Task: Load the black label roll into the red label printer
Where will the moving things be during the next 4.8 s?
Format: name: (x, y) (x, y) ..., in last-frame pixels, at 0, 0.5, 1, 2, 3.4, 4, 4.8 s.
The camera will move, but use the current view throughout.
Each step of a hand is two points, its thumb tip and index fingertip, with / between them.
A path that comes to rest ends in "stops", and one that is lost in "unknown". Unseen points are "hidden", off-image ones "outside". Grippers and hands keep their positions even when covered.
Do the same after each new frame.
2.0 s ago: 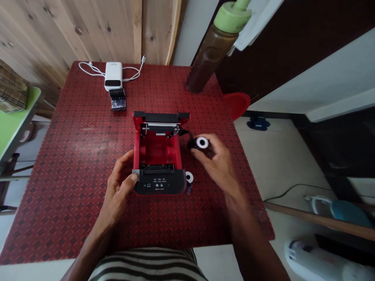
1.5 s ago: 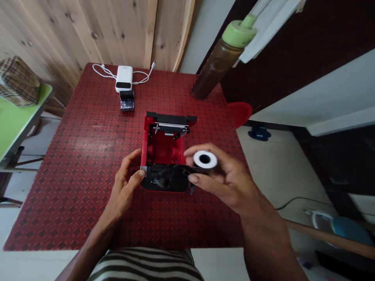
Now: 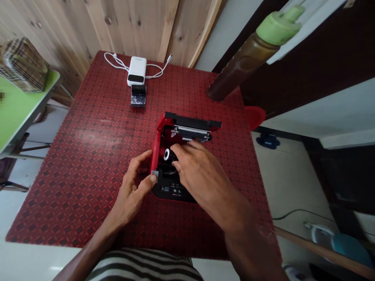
left hand: (156, 171)/(154, 153) (157, 171)/(154, 153) (155, 171)/(153, 153) (149, 150)/(149, 135) (161, 159)/(157, 141) (154, 169)/(153, 149) (157, 170)/(154, 148)
right hand: (181, 160)/(167, 157) (177, 153)/(165, 154) (177, 179)/(167, 177) (190, 175)/(182, 181) (191, 184)/(192, 170) (200, 199)/(209, 185) (213, 178)/(207, 167)

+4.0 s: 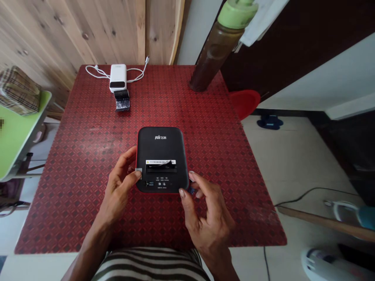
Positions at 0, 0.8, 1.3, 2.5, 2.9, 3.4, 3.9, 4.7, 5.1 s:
black label roll with white core: hidden (159, 155) (155, 152) (187, 151) stops
black label roll with white core: hidden (193, 178) (193, 178) (193, 178) (193, 178) (195, 178) (170, 158) (158, 154) (155, 152)
right hand: (185, 189)/(189, 174) (192, 167)/(181, 157) (158, 150)/(152, 151) (181, 153)/(184, 150) (191, 159)/(190, 147) (192, 180)/(191, 172) (175, 164)/(163, 158) (161, 148)/(156, 154) (165, 158)/(147, 160)

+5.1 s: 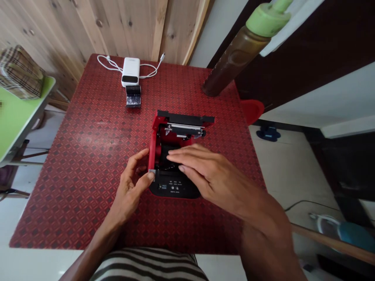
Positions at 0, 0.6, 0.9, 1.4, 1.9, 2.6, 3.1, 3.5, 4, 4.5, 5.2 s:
black label roll with white core: (169, 155) (173, 158) (173, 160) hidden hidden hidden hidden (172, 157) (167, 154) (168, 151) (202, 181)
left hand: (154, 169)/(151, 151) (147, 131)/(147, 116) (157, 112)/(163, 122) (164, 158)/(155, 136) (162, 159)/(156, 138) (152, 172)/(150, 149) (154, 170)/(151, 149) (152, 171)/(150, 149) (154, 173)/(151, 149) (155, 173)/(151, 150) (151, 172)/(149, 149)
right hand: (179, 161)/(160, 162) (182, 174)/(176, 182) (184, 183)/(178, 187) (185, 186)/(180, 188) (175, 185)/(179, 182) (182, 196)/(202, 177) (182, 194)/(199, 174) (197, 193)/(207, 171) (171, 154)/(165, 153) (173, 154)/(164, 154) (199, 184)/(193, 172)

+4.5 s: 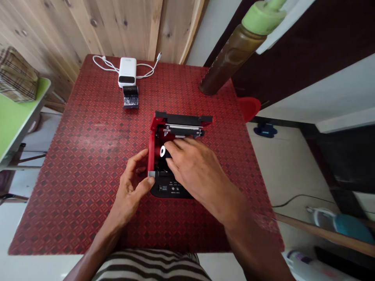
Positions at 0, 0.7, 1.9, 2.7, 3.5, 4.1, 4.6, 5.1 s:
red and black label printer with hinged lid: (175, 159) (173, 160) (175, 160) (175, 161) (175, 160) (175, 160) (175, 160) (183, 165)
black label roll with white core: (201, 155) (201, 155) (240, 160) (175, 160) (168, 154) (169, 157) (171, 158) (174, 160)
black label roll with white core: (168, 152) (205, 182) stops
left hand: (155, 175)/(150, 151) (151, 174)/(148, 150) (151, 174)/(148, 151) (155, 174)/(151, 154) (155, 174)/(151, 154) (155, 174)/(150, 154) (148, 168)/(148, 150) (154, 125)/(158, 127)
right hand: (172, 155)/(164, 155) (199, 184)/(193, 172) (221, 162)/(224, 152) (179, 164)/(173, 162) (174, 151)/(167, 155) (177, 169)/(160, 161) (180, 177)/(171, 176) (187, 189)/(175, 181)

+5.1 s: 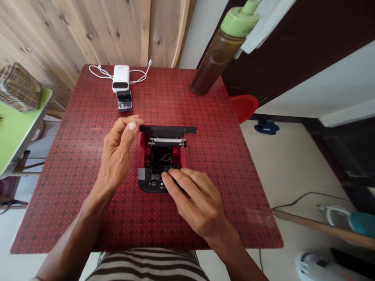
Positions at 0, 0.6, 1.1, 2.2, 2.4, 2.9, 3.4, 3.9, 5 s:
black label roll with white core: (162, 156) hidden hidden (161, 153) (161, 153) (158, 152) (157, 151) (174, 154) (188, 147)
left hand: (139, 124)/(144, 126) (151, 159)/(146, 142) (149, 160)/(144, 143) (144, 168)/(143, 149) (143, 168)/(141, 149) (144, 168)/(142, 150) (145, 169)/(142, 151) (144, 168)/(142, 151) (140, 168)/(139, 151)
right hand: (173, 182)/(163, 176) (173, 177)/(163, 176) (176, 180)/(166, 171) (178, 190)/(200, 167) (190, 175)/(189, 162) (161, 151)/(157, 152) (159, 146)/(153, 143) (173, 156)/(170, 152) (188, 156)/(187, 145)

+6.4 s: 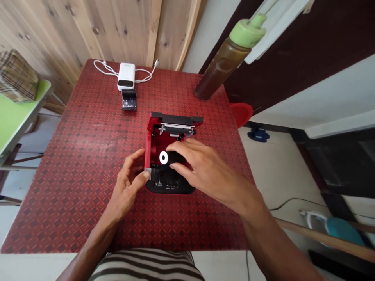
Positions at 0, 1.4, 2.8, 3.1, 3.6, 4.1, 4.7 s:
left hand: (151, 168)/(148, 151) (150, 168)/(147, 152) (151, 168)/(147, 151) (150, 168)/(147, 151) (142, 117)/(148, 110) (158, 151)/(148, 130) (157, 159)/(152, 139)
right hand: (175, 161)/(168, 160) (165, 163)/(166, 175) (177, 162)/(178, 179) (175, 159)/(175, 171) (185, 177)/(174, 175) (187, 181)/(179, 180) (183, 177)/(181, 163)

